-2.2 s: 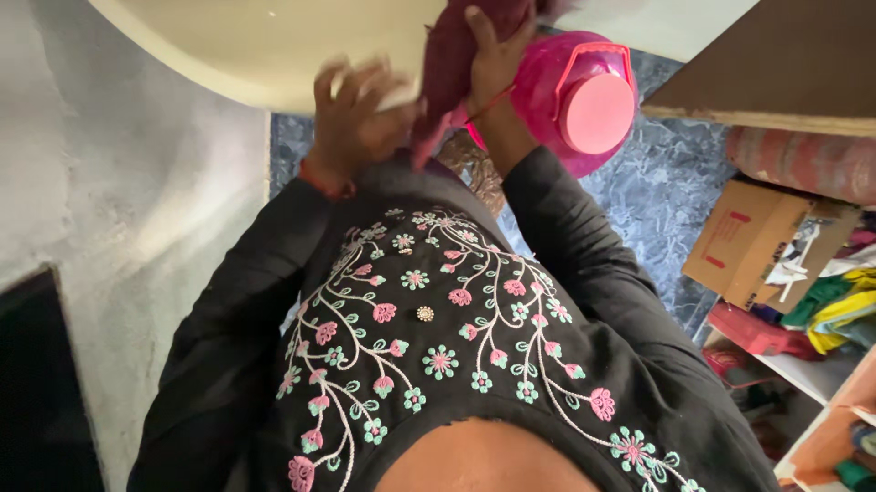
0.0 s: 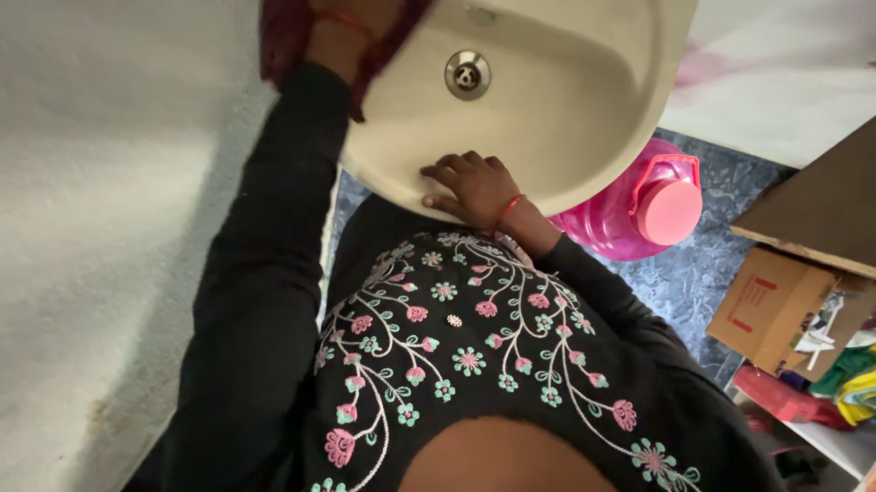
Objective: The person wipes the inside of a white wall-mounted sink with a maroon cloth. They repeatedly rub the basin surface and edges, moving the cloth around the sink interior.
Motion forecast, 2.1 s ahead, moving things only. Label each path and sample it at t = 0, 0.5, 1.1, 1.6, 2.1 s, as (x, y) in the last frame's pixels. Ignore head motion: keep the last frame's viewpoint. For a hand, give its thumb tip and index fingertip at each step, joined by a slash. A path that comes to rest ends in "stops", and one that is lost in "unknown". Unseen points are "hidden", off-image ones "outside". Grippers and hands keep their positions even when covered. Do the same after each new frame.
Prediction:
maroon cloth: hidden (460, 50) (463, 14) (615, 29) outside
right hand: (429, 199)/(428, 169) (464, 56)/outside outside (584, 17)/outside outside

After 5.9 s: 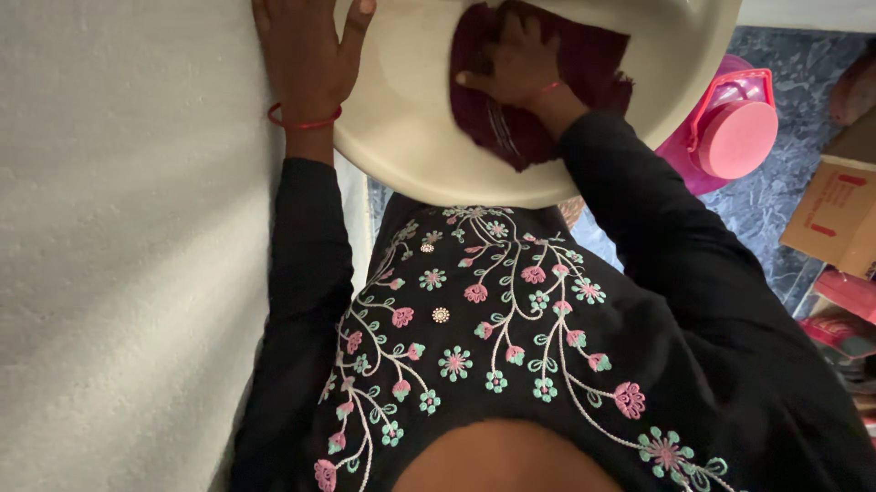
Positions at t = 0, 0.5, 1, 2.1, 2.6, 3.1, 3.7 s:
maroon cloth: (537, 82) (534, 82) (538, 77) (547, 86) (558, 84) (587, 91) (437, 95)
right hand: (469, 83)/(487, 51) (475, 79)/(497, 50) (471, 81)/(491, 60) (480, 96)/(493, 59) (505, 88)/(519, 57) (534, 119)/(530, 66) (401, 164)/(372, 106)

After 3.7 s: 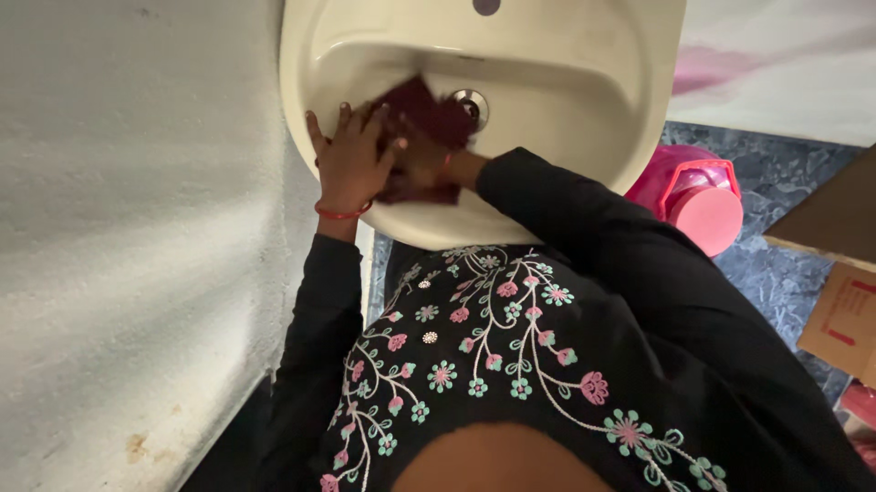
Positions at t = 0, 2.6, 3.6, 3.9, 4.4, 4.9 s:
maroon cloth: (418, 137) (357, 166) (446, 221) (483, 210) (503, 181) (601, 176)
left hand: (404, 143)/(384, 108) (386, 152)/(403, 138) (387, 186)/(418, 170) (409, 184)/(460, 168) (433, 197)/(462, 192) (523, 227)/(528, 177)
right hand: (384, 191)/(364, 143) (410, 167)/(393, 140) (430, 198)/(431, 182) (545, 173)/(551, 159) (505, 175)/(486, 170) (601, 147)/(589, 139)

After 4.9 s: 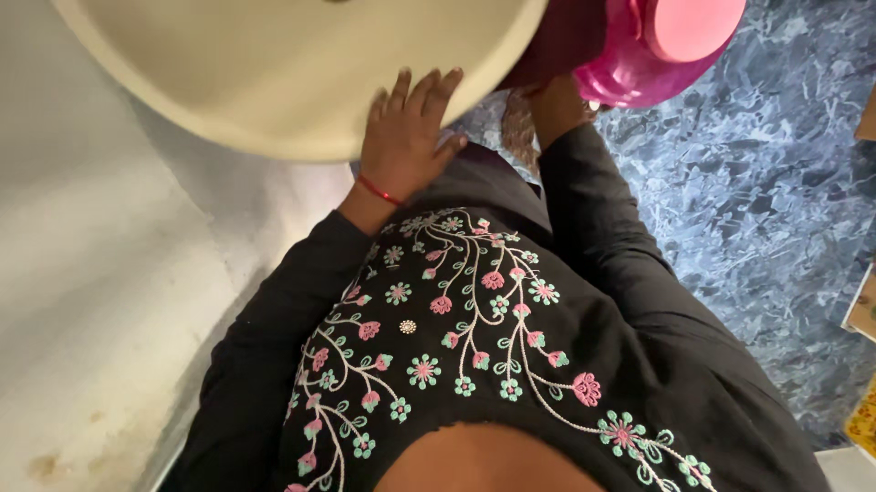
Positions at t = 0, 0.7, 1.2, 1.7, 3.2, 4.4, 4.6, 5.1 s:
maroon cloth: (561, 41) (543, 85) (531, 114) (502, 61) (508, 8) (466, 14) (346, 82) outside
left hand: (462, 137)/(454, 70) (489, 162)/(485, 82) (493, 142)/(474, 79) (424, 119)/(411, 88) (296, 52)/(262, 14) (303, 83)/(258, 51) (271, 90)/(207, 45) (234, 94)/(176, 57)
right hand: outside outside (523, 39)/(546, 23) (513, 37)/outside (470, 89)/(457, 43) (457, 93)/(441, 39) (370, 153)/(338, 112) (164, 8)/outside

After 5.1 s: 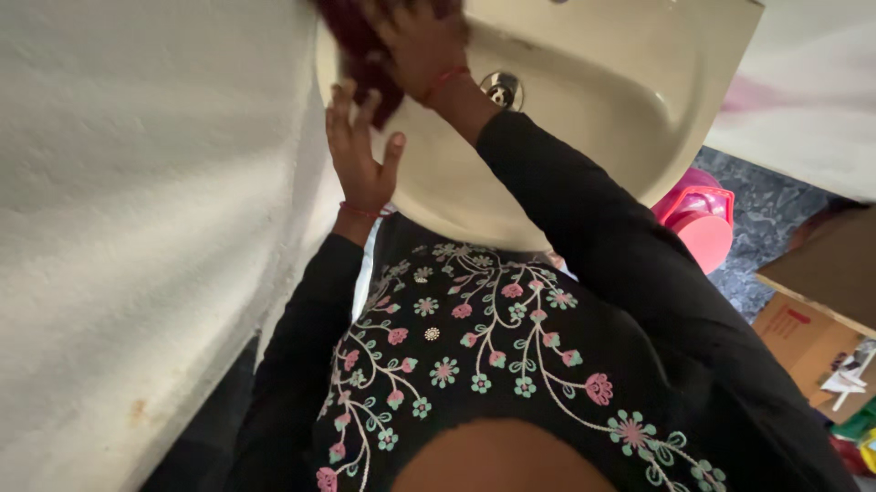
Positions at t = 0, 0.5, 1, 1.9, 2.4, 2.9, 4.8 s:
maroon cloth: (383, 48) (612, 55) (621, 62) (624, 68) (630, 63) (637, 61) (554, 39)
left hand: (402, 137)/(374, 95) (423, 68)/(401, 6) unknown
right hand: (373, 60)/(373, 11) (557, 72)/(629, 26) (579, 77)/(654, 44) (578, 77)/(656, 41) (578, 82)/(657, 46) (583, 83)/(663, 50) (545, 24)/outside

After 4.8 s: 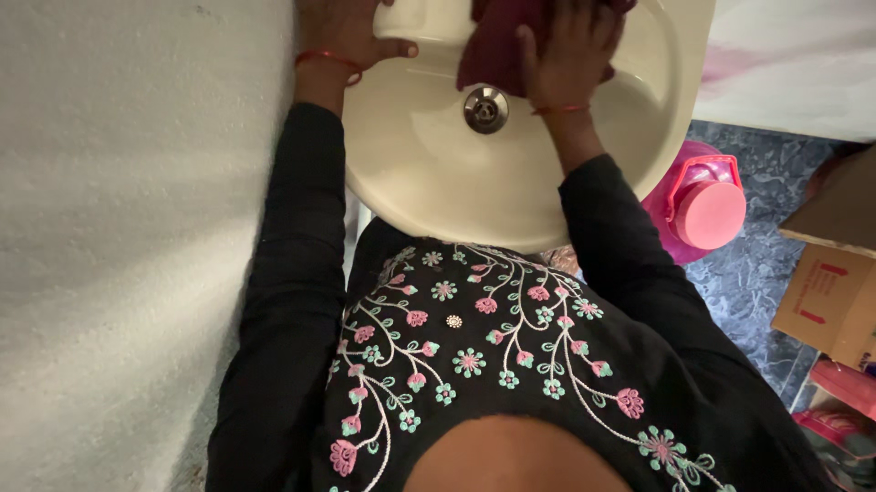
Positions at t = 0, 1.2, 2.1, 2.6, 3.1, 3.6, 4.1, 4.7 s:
maroon cloth: (534, 41) (571, 75) (596, 122) (456, 189) (531, 158) (460, 116) (443, 179) (455, 182)
left hand: (413, 58)/(379, 7) (402, 24)/outside (396, 53)/(374, 26) (409, 85)/(381, 48) (411, 93)/(383, 42) (429, 86)/(397, 47) (432, 85)/(394, 50) (431, 85)/(395, 54)
right hand: (522, 28)/outside (516, 86)/(571, 32) (559, 200)/(585, 138) (454, 230)/(455, 205) (514, 192)/(516, 169) (449, 145)/(450, 110) (430, 203)/(423, 182) (461, 228)/(437, 183)

